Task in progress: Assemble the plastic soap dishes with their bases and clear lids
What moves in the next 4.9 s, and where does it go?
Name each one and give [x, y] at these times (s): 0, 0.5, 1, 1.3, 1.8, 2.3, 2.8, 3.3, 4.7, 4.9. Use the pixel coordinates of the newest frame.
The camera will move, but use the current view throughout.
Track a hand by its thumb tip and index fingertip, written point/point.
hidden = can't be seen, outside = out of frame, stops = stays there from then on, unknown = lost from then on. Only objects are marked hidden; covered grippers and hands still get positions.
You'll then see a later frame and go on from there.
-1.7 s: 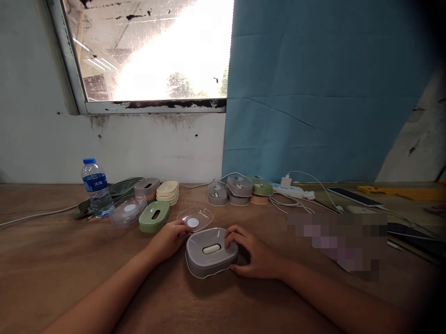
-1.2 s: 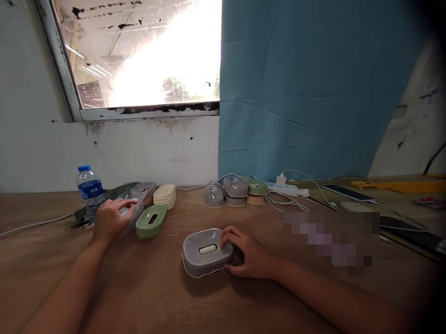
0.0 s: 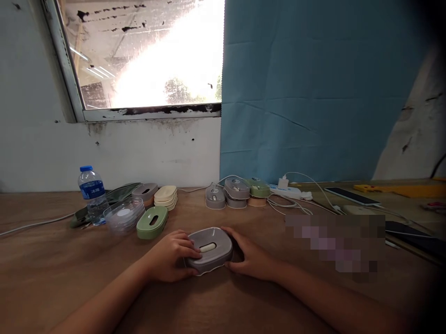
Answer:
gray slotted soap dish shell: [208, 250] [208, 246] [208, 242] [206, 235] [187, 218] [154, 209] [153, 213] stops
cream soap dish base: [208, 249] [209, 252] [210, 259] [209, 257] [207, 253] stops
left hand: [198, 276]/[207, 261] [199, 264]/[204, 251] [199, 257]/[204, 246] [194, 247]/[199, 243] [187, 239]/[190, 228] [160, 218]/[159, 215] [159, 221]/[158, 219] [158, 223]/[157, 219] [157, 230]/[161, 214] [157, 230]/[161, 215]
right hand: [229, 266]/[220, 228] [226, 257]/[221, 226] [233, 256]/[221, 224] [231, 258]/[222, 225] [228, 258]/[217, 240] stops

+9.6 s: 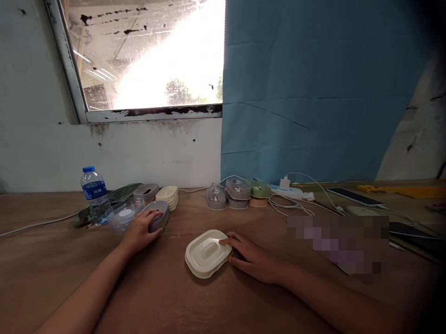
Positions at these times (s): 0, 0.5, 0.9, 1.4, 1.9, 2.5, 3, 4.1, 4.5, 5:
cream soap dish base: [208, 252] [208, 250] [201, 232] [172, 186] [169, 190] stops
clear plastic lid with round sticker: [216, 193] [216, 193] [216, 193] [216, 193] [216, 193] [216, 193] [216, 193] [215, 193] [216, 193] [216, 242]
gray slotted soap dish shell: [216, 199] [216, 199] [216, 199] [216, 199] [216, 199] [216, 199] [216, 199] [214, 199] [215, 199] [216, 251]
left hand: [161, 228]/[163, 214] [196, 273]/[204, 267] [188, 250]/[195, 248] [173, 190]/[172, 190] [169, 196]/[169, 193] [161, 234]/[170, 221] [158, 232]/[168, 222] [199, 244]/[205, 242] [199, 245]/[204, 242] [202, 258]/[204, 226]
right hand: [230, 258]/[219, 243] [228, 256]/[220, 246] [229, 258]/[222, 232] [229, 258]/[223, 242] [230, 258]/[223, 244] [229, 257]/[222, 243] [230, 257]/[221, 243] [210, 216]/[208, 198] [211, 212]/[209, 196] [233, 265]/[227, 250]

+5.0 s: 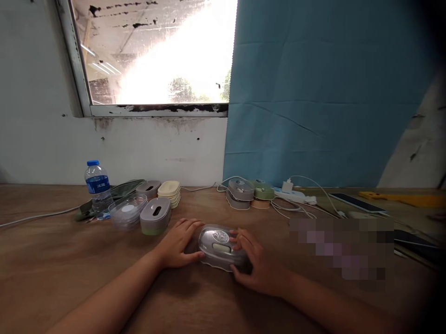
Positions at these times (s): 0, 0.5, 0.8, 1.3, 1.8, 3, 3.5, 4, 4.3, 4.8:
clear plastic lid with round sticker: [220, 241] [223, 242] [224, 242] [239, 221] [242, 220] [227, 237] [193, 218] [187, 217] stops
left hand: [206, 257]/[208, 225] [206, 267]/[207, 228] [207, 267]/[208, 228] [202, 244]/[207, 224] [202, 247]/[208, 246] [204, 259]/[214, 255] [190, 229]/[195, 228] [183, 229]/[188, 229] [183, 228]/[185, 229] [196, 237]/[200, 228]
right hand: [237, 265]/[231, 250] [234, 266]/[226, 230] [235, 265]/[229, 229] [251, 241]/[242, 215] [261, 211]/[246, 227] [244, 226]/[235, 228] [242, 230]/[238, 236] [237, 235]/[238, 241] [236, 236]/[238, 240] [236, 236]/[235, 237]

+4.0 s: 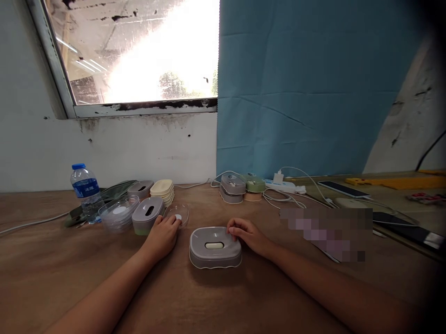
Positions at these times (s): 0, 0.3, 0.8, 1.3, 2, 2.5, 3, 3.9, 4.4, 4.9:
gray slotted soap dish shell: [215, 248] [215, 248] [215, 244] [210, 244] [210, 242] [211, 243] [211, 235] [222, 212] [220, 210] [220, 203]
left hand: [176, 227]/[181, 226] [176, 226]/[179, 227] [188, 234]/[192, 225] [200, 268]/[206, 248] [200, 263]/[205, 249] [200, 263]/[206, 248] [197, 243]/[201, 237] [194, 247]/[196, 228] [179, 226]/[188, 223] [178, 228]/[186, 227]
right hand: [228, 228]/[230, 234] [227, 230]/[229, 234] [227, 230]/[227, 231] [228, 260]/[218, 222] [229, 263]/[218, 220] [230, 266]/[219, 221] [233, 268]/[219, 219] [231, 217]/[230, 211] [237, 210]/[237, 214] [232, 219]/[232, 209]

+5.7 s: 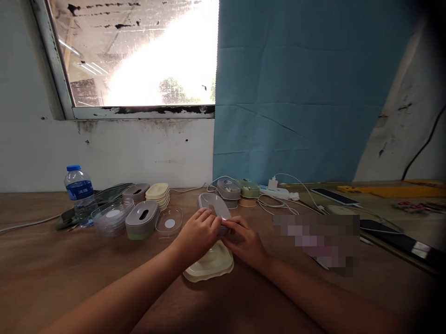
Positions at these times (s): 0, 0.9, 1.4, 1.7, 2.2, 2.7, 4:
gray slotted soap dish shell: [215, 209] [182, 195] [180, 197] stops
cream soap dish base: [208, 263] [208, 263] [207, 258] [211, 254] [211, 233] [201, 211] [196, 199]
left hand: [223, 235]/[223, 227] [181, 204]/[183, 200] unknown
right hand: [224, 235]/[220, 223] [228, 243]/[221, 244] [234, 247]/[226, 255] [239, 250]/[229, 253] [229, 246]/[223, 242] [201, 221]/[202, 216] [197, 209]/[198, 203]

